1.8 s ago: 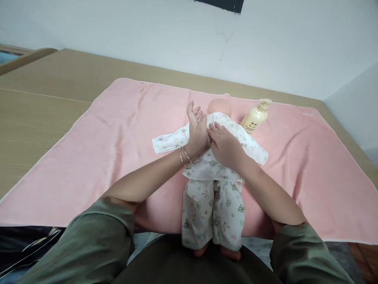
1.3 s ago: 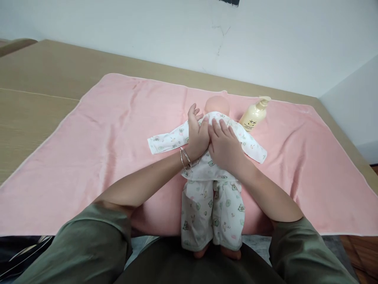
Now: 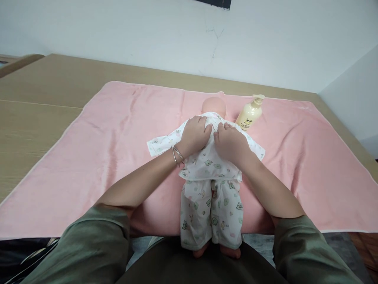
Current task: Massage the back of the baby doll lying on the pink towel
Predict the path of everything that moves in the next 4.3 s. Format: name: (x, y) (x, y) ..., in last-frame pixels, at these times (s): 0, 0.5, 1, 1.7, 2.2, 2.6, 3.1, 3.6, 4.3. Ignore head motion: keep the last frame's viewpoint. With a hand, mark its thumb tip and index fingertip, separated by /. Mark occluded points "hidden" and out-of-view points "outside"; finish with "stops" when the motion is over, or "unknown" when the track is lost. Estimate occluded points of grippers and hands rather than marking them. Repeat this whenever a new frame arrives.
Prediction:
left hand: (209, 126)/(209, 126) (210, 128)/(208, 126) (208, 128)/(209, 134) (213, 131)/(212, 126) (212, 130)/(210, 126) stops

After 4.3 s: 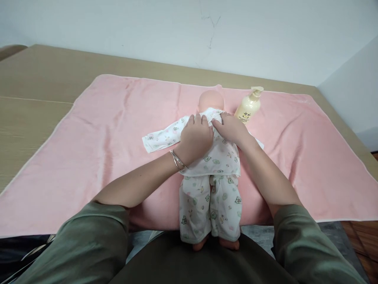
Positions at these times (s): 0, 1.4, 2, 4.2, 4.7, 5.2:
left hand: (210, 126)/(206, 123) (195, 116)/(200, 122) (195, 116)/(200, 122) (199, 122)/(200, 126) (199, 120)/(201, 125) (237, 97)/(241, 99)
right hand: (214, 119)/(217, 121) (204, 128)/(200, 119) (205, 127)/(199, 120) unknown

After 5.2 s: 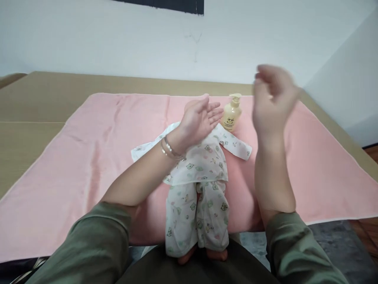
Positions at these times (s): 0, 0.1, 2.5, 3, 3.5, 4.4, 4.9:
left hand: (215, 106)/(222, 106) (217, 98)/(222, 100) unknown
right hand: (248, 82)/(234, 70) (239, 87)/(231, 76) unknown

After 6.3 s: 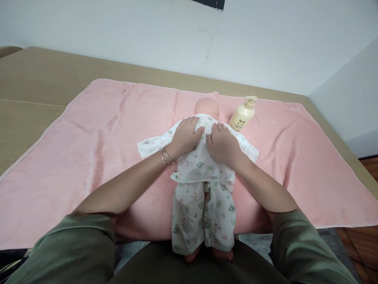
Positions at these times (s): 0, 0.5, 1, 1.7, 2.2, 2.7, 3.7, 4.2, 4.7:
left hand: (202, 127)/(202, 124) (203, 130)/(201, 128) (204, 133)/(205, 130) (205, 133)/(205, 128) (204, 129)/(201, 131) (204, 133)/(204, 130) (202, 130)/(204, 122) (203, 132)/(206, 130) (205, 136)/(202, 125)
right hand: (209, 133)/(213, 125) (211, 127)/(216, 127) (212, 126)/(213, 128) (210, 126)/(214, 121) (212, 132)/(215, 130) (211, 131)/(216, 126) (209, 130)/(214, 119) (209, 131)/(212, 121) (210, 128)/(214, 122)

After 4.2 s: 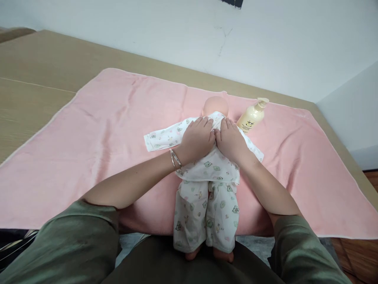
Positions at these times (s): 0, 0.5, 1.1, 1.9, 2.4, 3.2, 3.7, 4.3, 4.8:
left hand: (211, 130)/(213, 128) (212, 134)/(210, 123) (212, 134)/(210, 125) (208, 129)/(211, 121) (207, 129)/(211, 121) (208, 129)/(211, 122) (226, 127)/(225, 119) (255, 82)/(256, 99) (229, 96)/(240, 105)
right hand: (216, 130)/(220, 120) (218, 127)/(221, 121) (219, 127)/(220, 124) (216, 128)/(220, 119) (219, 128)/(214, 119) (220, 127)/(215, 117) (240, 115)/(235, 98) (252, 108)/(245, 99) (249, 106)/(248, 98)

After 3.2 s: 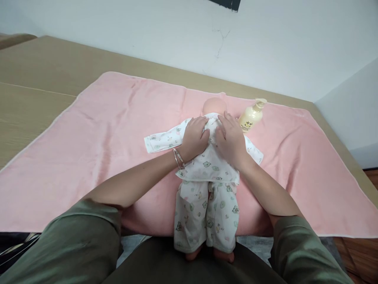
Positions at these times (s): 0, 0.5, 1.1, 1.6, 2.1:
left hand: (207, 130)/(211, 123) (225, 127)/(224, 120) (252, 83)/(254, 99) (228, 97)/(238, 106) (218, 101)/(229, 103)
right hand: (219, 128)/(214, 118) (238, 115)/(233, 99) (250, 109)/(244, 100) (248, 107)/(247, 99) (245, 110)/(245, 101)

